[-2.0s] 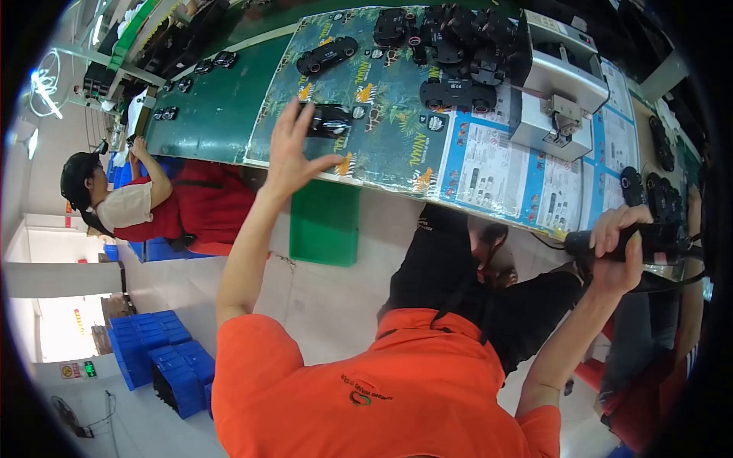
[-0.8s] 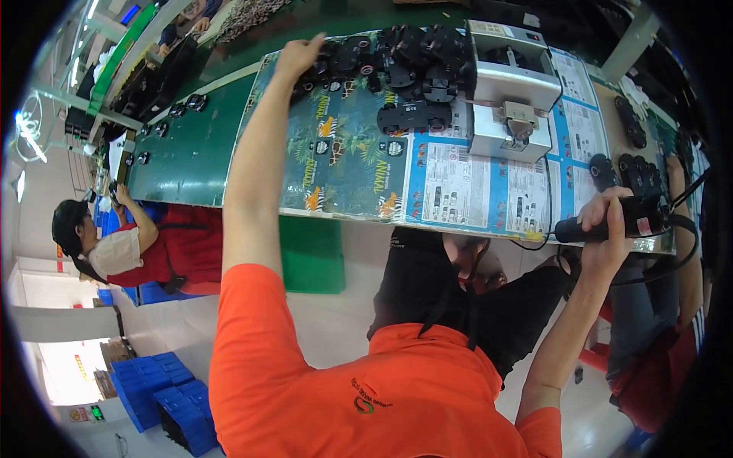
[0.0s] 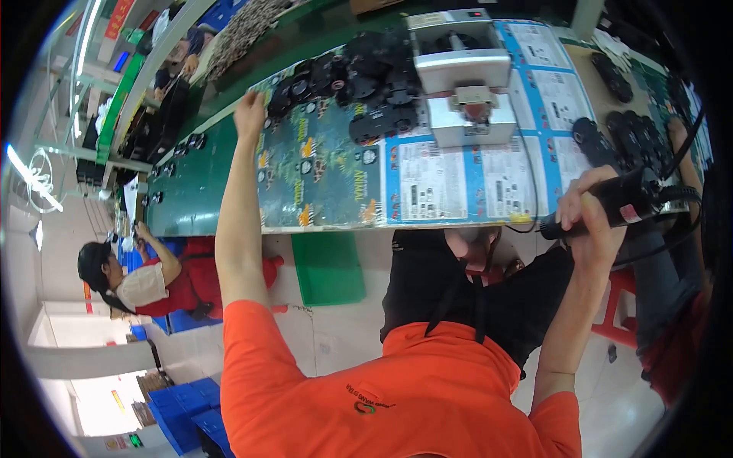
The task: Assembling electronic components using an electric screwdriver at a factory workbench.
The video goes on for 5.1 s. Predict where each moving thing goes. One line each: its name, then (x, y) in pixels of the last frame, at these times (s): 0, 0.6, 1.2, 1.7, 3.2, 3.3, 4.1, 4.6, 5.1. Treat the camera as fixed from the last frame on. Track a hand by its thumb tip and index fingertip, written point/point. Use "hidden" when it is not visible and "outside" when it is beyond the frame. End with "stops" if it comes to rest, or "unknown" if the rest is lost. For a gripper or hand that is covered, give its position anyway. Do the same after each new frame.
black electric screwdriver: (607, 204) (609, 263) (664, 238) (505, 64) (484, 155) (485, 157) (466, 51) (499, 192) (482, 200)
black toy car: (593, 143) (582, 151) (427, 155) (435, 193) (451, 202) (451, 202) (416, 185) (422, 182) (425, 183)
left hand: (259, 96)/(256, 92) (593, 165)/(561, 125) (406, 134)/(421, 107) (434, 172)/(441, 165) (458, 184)/(458, 173) (458, 184)/(458, 173) (427, 187)/(412, 153) (431, 182)/(419, 153) (433, 183)/(424, 154)
right hand: (580, 198)/(581, 186) (574, 308)/(592, 266) (656, 229)/(648, 201) (447, 56)/(461, 55) (462, 147)/(471, 141) (465, 150)/(472, 142) (424, 46)/(441, 62) (498, 183)/(486, 172) (453, 225)/(462, 199)

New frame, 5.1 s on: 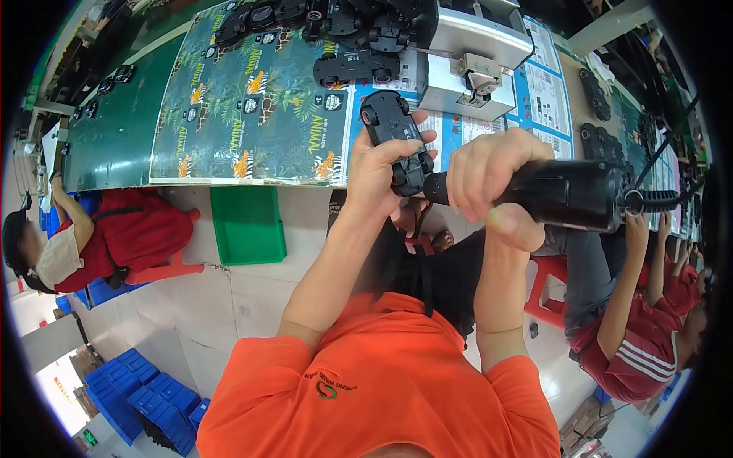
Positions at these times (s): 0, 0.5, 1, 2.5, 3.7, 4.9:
black electric screwdriver: (529, 191) (530, 199) (591, 197) (644, 266) (544, 119) (592, 73)
black toy car: (397, 143) (390, 141) (195, 121) hidden hidden hidden
black toy car: (592, 143) (592, 143) (592, 143) (431, 124) (406, 156) (380, 141)
left hand: (416, 146)/(406, 111) (406, 121)/(406, 115) (227, 155)/(207, 92) (438, 94)/(451, 77) (424, 143)/(422, 125) (392, 135)/(382, 106)
right hand: (495, 213)/(498, 182) (537, 227)/(517, 186) (598, 196)/(587, 176) (632, 259)/(630, 234) (574, 93)/(542, 79) (582, 35)/(578, 32)

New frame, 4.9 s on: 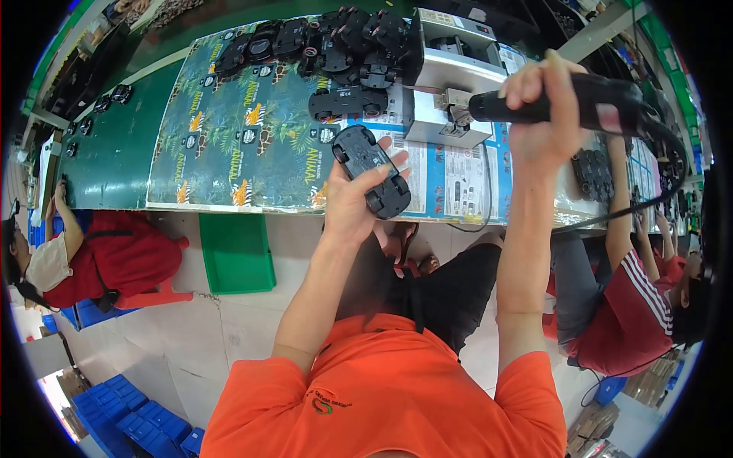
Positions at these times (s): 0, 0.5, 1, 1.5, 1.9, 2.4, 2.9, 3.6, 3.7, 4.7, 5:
black electric screwdriver: (558, 101) (540, 134) (504, 197) (498, 202) (506, 210) (555, 200) (574, 245) (592, 278) (597, 265) (542, 95) (519, 64)
black toy car: (371, 172) (373, 171) (373, 171) (375, 168) (372, 163) (141, 157) hidden hidden hidden hidden hidden
black toy car: (586, 174) (586, 174) (586, 174) (586, 174) (586, 174) (586, 174) (586, 174) (588, 186) (577, 170) (387, 183) (391, 183)
left hand: (382, 165)/(372, 139) (388, 171)/(373, 138) (390, 168)/(376, 138) (391, 165)/(380, 140) (392, 143)/(389, 134) (219, 192)/(195, 133) (547, 164)/(552, 148) (595, 190)/(590, 162) (579, 162)/(577, 148) (396, 168)/(397, 155) (403, 168)/(402, 154)
right hand: (549, 68)/(546, 66) (543, 103)/(526, 102) (486, 192)/(473, 180) (479, 206)/(473, 195) (529, 227)/(500, 196) (568, 201)/(551, 185) (543, 269)/(551, 240) (576, 301)/(584, 276) (580, 283)/(587, 263) (510, 63)/(513, 67) (472, 42)/(480, 53)

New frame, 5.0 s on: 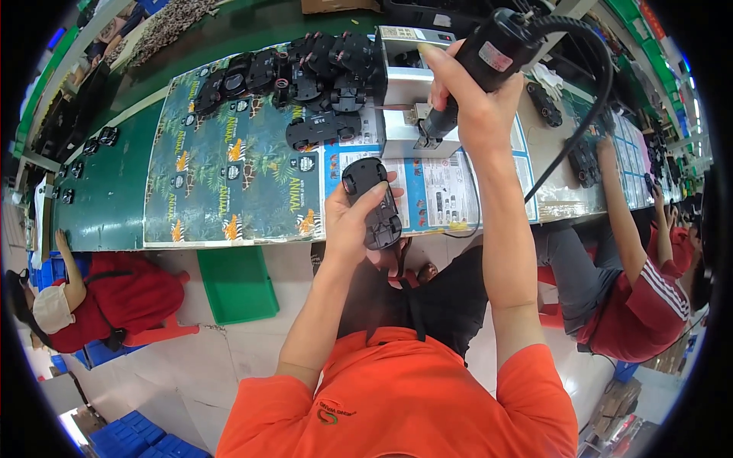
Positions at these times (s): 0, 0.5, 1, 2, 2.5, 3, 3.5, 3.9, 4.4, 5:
black electric screwdriver: (478, 71) (484, 159) (464, 177) (494, 114) (474, 209) (476, 208) (459, 213) (462, 223) (546, 188) (540, 237)
black toy car: (372, 203) (378, 204) (378, 206) (352, 189) (354, 188) (356, 187) (357, 186) (355, 186) (203, 179) hidden
left hand: (381, 188)/(380, 173) (392, 187)/(389, 173) (395, 191)/(394, 180) (366, 186)/(353, 160) (370, 185)/(358, 160) (372, 184)/(358, 159) (373, 183)/(362, 159) (368, 176)/(365, 157) (221, 205)/(206, 148) (525, 168)/(520, 150)
right hand: (428, 58)/(438, 66) (475, 134)/(477, 127) (438, 168)/(442, 163) (470, 89)/(469, 103) (465, 202)/(450, 188) (480, 218)/(471, 191) (415, 247)/(437, 216) (442, 249)/(448, 216) (543, 171)/(542, 171) (505, 259)/(513, 230)

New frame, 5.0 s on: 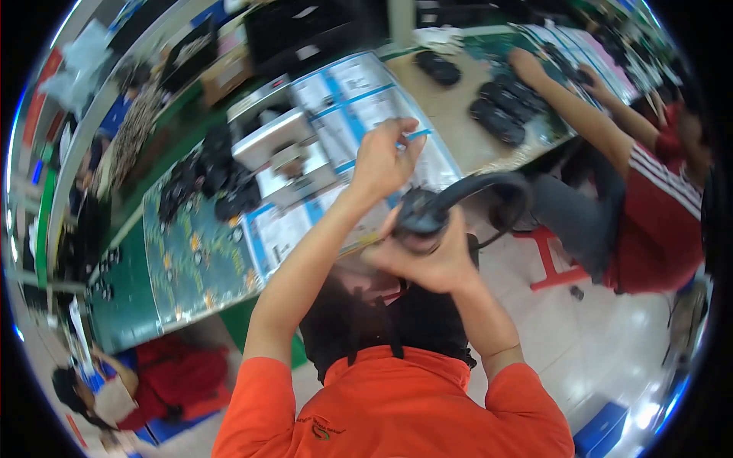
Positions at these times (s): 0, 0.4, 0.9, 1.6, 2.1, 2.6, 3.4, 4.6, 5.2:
black electric screwdriver: (421, 221) (468, 236) (510, 197) (265, 125) (268, 199) (254, 219) (301, 116) (305, 244) (287, 246)
black toy car: (497, 121) (505, 123) (328, 147) (269, 242) (277, 244) (273, 249) (263, 242) (255, 248) (249, 245)
left hand: (424, 146)/(415, 130) (502, 124)/(471, 103) (297, 136)/(296, 116) (270, 227)/(278, 216) (295, 227)/(293, 212) (294, 230)/(295, 219) (268, 229)/(269, 212) (278, 230)/(271, 213) (280, 227)/(272, 209)
right hand: (374, 261)/(383, 227) (439, 281)/(447, 244) (455, 218)/(465, 191) (233, 137)/(243, 132) (263, 179)/(263, 175) (239, 231)/(248, 213) (289, 88)/(284, 101) (303, 237)/(296, 226) (290, 251)/(285, 232)

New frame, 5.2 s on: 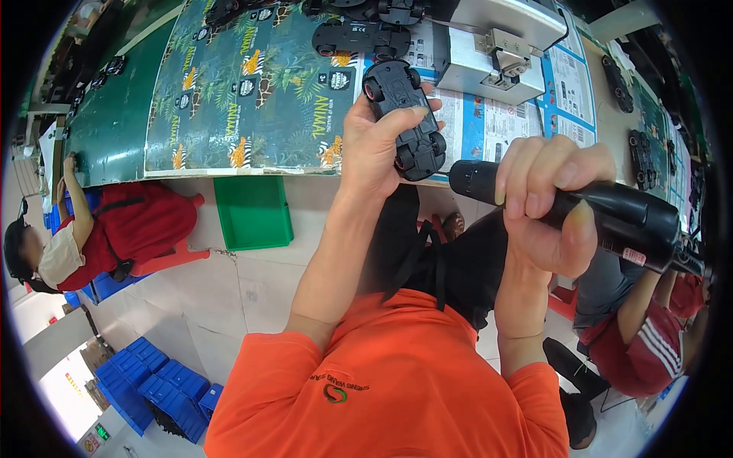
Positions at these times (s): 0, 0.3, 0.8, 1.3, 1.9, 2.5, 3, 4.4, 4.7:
black electric screwdriver: (569, 207) (562, 205) (547, 204) (591, 239) (621, 194) (634, 273) (664, 299) (596, 123) (593, 128)
black toy car: (404, 120) (400, 119) (391, 113) (388, 125) (130, 123) hidden hidden hidden hidden
black toy car: (639, 158) (639, 158) (639, 158) (639, 158) (639, 158) (639, 158) (639, 180) (427, 143) (428, 144)
left hand: (421, 111)/(413, 80) (421, 112)/(411, 80) (423, 112)/(414, 81) (404, 101)/(395, 71) (283, 152)/(263, 73) (624, 139)/(611, 107) (642, 181)/(639, 146) (445, 133)/(445, 112) (446, 135)/(447, 113)
right hand: (590, 230)/(568, 179) (578, 236)/(560, 186) (527, 255)/(529, 202) (585, 286)/(593, 221) (623, 184)/(619, 171) (604, 294)/(619, 255) (656, 303)/(658, 271) (629, 105)/(599, 79) (608, 108)/(599, 95)

